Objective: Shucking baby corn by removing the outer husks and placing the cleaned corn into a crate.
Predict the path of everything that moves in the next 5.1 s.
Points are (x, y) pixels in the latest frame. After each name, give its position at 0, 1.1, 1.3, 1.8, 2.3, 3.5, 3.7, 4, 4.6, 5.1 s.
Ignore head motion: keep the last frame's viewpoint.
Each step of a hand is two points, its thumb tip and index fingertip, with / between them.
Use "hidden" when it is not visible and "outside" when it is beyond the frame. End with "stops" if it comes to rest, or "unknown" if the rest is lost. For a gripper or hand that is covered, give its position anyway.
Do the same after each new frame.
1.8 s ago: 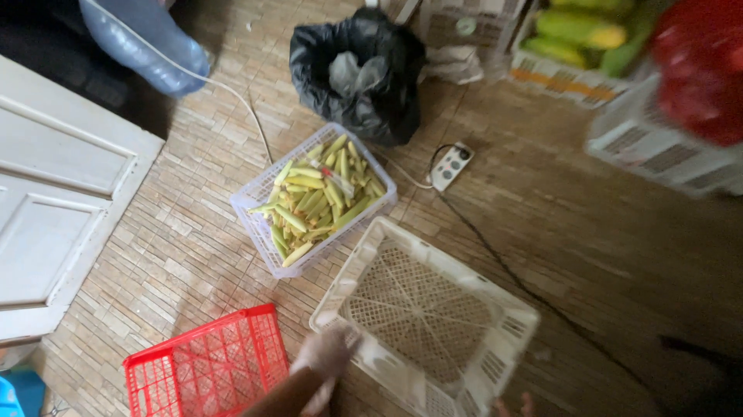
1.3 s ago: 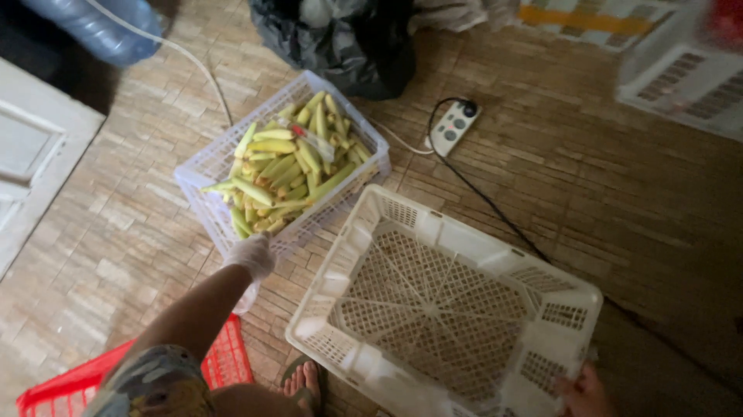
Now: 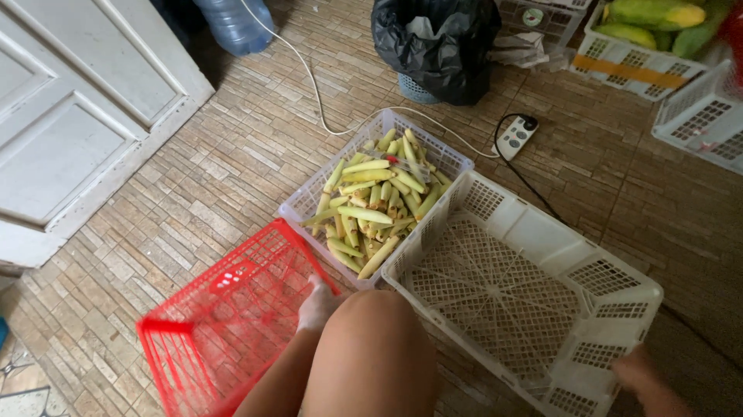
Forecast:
white plastic crate: (511, 299) (523, 282) stops
red plastic crate: (238, 324) (299, 269) stops
small red-handled knife with plastic sleeve: (399, 162) (472, 179) (500, 226) (534, 249) (566, 268) (604, 238) (606, 233) (605, 236) (588, 266) (632, 277)
baby corn ear: (366, 214) (366, 214) (366, 214) (367, 219) (398, 201) (517, 242) (520, 245) (527, 246) (499, 235) (492, 204)
left hand: (339, 296)/(326, 289) (458, 192)/(458, 185) (488, 261)/(488, 262) (383, 211)/(385, 200) (406, 168)/(415, 175) (561, 252)/(561, 224) (557, 250)/(563, 217) (567, 245)/(587, 218) (544, 241)/(547, 227) (548, 226)/(553, 203)
right hand: (617, 364)/(615, 346) (529, 247)/(515, 243) (499, 258)/(486, 250) (518, 265)/(515, 259) (552, 290)/(545, 265) (595, 253)/(596, 216) (598, 250)/(595, 220) (598, 251)/(593, 228) (584, 254)/(567, 238) (555, 275)/(590, 251)

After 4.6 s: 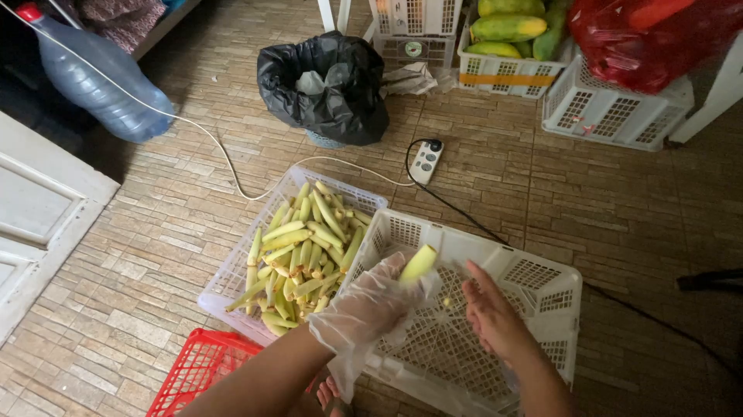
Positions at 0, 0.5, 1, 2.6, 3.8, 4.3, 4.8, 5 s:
small red-handled knife with plastic sleeve: (476, 295) (476, 323) hidden hidden (528, 283) (526, 309) (466, 335) (460, 327)
baby corn ear: (414, 270) (398, 243) (405, 266) hidden (457, 309) (437, 288) (422, 301) (420, 297)
left hand: (422, 286)/(428, 268) (420, 272)/(422, 246) (407, 237)/(421, 252) (388, 234)/(405, 214) (441, 314)/(442, 309) (447, 340)/(463, 287) (423, 340)/(423, 301) (417, 332)/(417, 295)
right hand: (473, 283)/(464, 264) (428, 327)/(454, 293) (369, 366)/(377, 365) (396, 334)/(396, 332) (549, 256)/(514, 235) (542, 329)/(519, 258) (474, 350)/(478, 279) (470, 341)/(473, 276)

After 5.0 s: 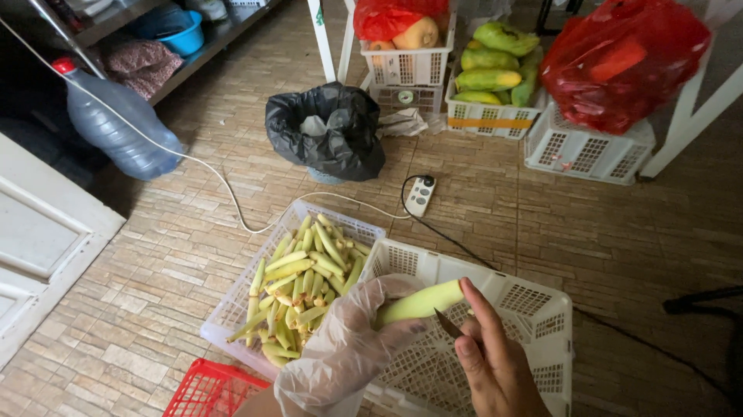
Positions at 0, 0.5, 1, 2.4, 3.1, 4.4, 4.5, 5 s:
baby corn ear: (419, 303) (418, 296) (419, 297) (425, 297) (426, 304) (431, 296) (436, 300) (433, 349)
left hand: (417, 330)/(416, 298) (417, 320)/(414, 289) (421, 321)/(418, 292) (425, 329)/(425, 307) (429, 336)/(421, 314) (424, 317)/(429, 302) (424, 319)/(432, 310) (430, 327)/(447, 353)
right hand: (464, 341)/(465, 286) (456, 336)/(460, 282) (457, 336)/(462, 281) (465, 330)/(467, 275) (462, 333)/(467, 281) (463, 327)/(466, 277) (463, 330)/(467, 279) (479, 351)/(477, 278)

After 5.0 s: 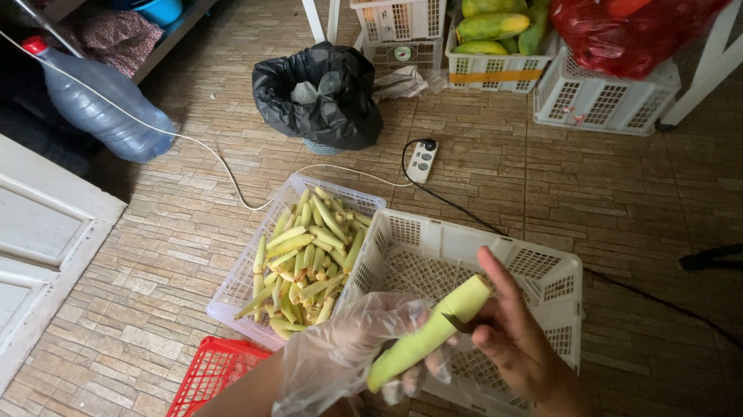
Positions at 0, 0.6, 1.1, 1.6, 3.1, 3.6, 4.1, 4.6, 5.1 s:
small red-handled knife with plastic sleeve: (462, 326) (528, 340) (460, 346) (460, 346) (467, 302) (476, 301) (475, 290) (490, 290) (484, 287)
baby corn ear: (430, 334) (414, 298) (420, 268) (424, 262) (425, 292) (439, 293) (434, 284) (433, 293) (426, 269)
pale green corn husk: hidden hidden hidden hidden hidden hidden (445, 279) (464, 270) (462, 313)
left hand: (425, 311)/(445, 337) (409, 283)/(443, 299) (416, 282)/(429, 247) (420, 284)/(430, 244) (407, 269)/(410, 263) (407, 283)/(419, 265) (412, 281)/(420, 262) (406, 286)/(416, 270) (401, 263)/(405, 247)
right hand: (480, 336)/(478, 254) (547, 351)/(533, 257) (459, 310)/(435, 270) (460, 308)/(446, 258) (444, 301)/(451, 310) (465, 284)/(455, 283) (447, 295)/(454, 303) (463, 275)/(471, 283) (466, 287)/(453, 282)

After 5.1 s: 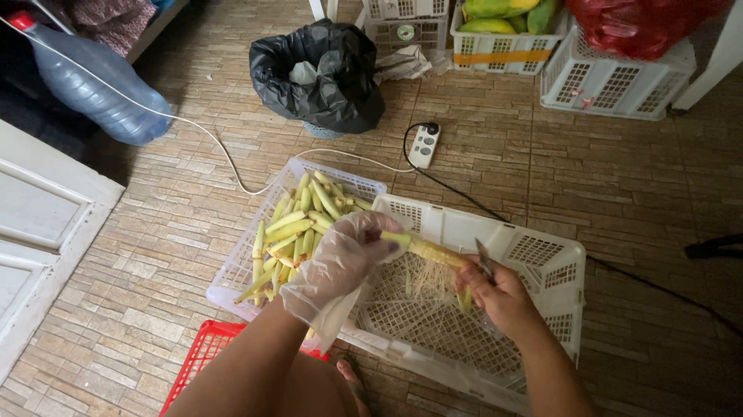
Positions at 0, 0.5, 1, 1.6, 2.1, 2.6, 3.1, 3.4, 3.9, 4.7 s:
small red-handled knife with plastic sleeve: (486, 269) (489, 282) (497, 279) (489, 280) (482, 280) (479, 281) (519, 272) (525, 270) (502, 272) (493, 272)
baby corn ear: (427, 250) (452, 250) (445, 229) (448, 234) (454, 258) (459, 262) (446, 238) (447, 243) (450, 249) (442, 261)
left hand: (402, 244)/(406, 228) (417, 269)/(425, 255) (414, 254)/(422, 238) (420, 249)/(422, 239) (411, 239)/(411, 264) (424, 249)/(423, 272) (411, 230)/(411, 249) (413, 233)/(414, 255) (425, 249)/(416, 245) (429, 269)/(434, 254)
right hand: (468, 268)/(455, 263) (476, 256)/(466, 276) (457, 267)/(484, 240) (441, 278)/(452, 258) (451, 268)/(446, 289) (438, 273)/(441, 259) (478, 249)/(494, 231) (502, 244)/(504, 239) (485, 253)/(485, 242) (453, 260)/(459, 257)

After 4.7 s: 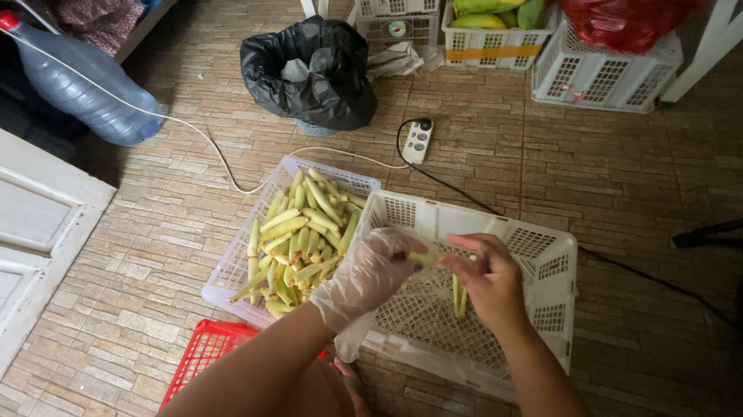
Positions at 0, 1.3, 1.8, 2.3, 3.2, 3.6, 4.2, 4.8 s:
small red-handled knife with plastic sleeve: (485, 266) (454, 278) (436, 277) (441, 278) (499, 268) (455, 270) stops
baby corn ear: hidden (308, 303) (311, 293) (323, 265) (423, 261) (420, 253) (420, 252) (423, 258)
left hand: (422, 264)/(427, 249) (263, 323)/(266, 315) (308, 312)/(303, 316) (300, 292)/(312, 267) (425, 280)/(430, 247) (419, 272)/(419, 248) (417, 268)/(413, 248) (420, 274)/(421, 256)
right hand: (446, 256)/(452, 253) (449, 274)/(441, 273) (435, 281)/(422, 267) (416, 292)/(417, 259) (483, 276)/(487, 226) (468, 276)/(453, 232) (454, 272)/(445, 238) (453, 274)/(445, 237)

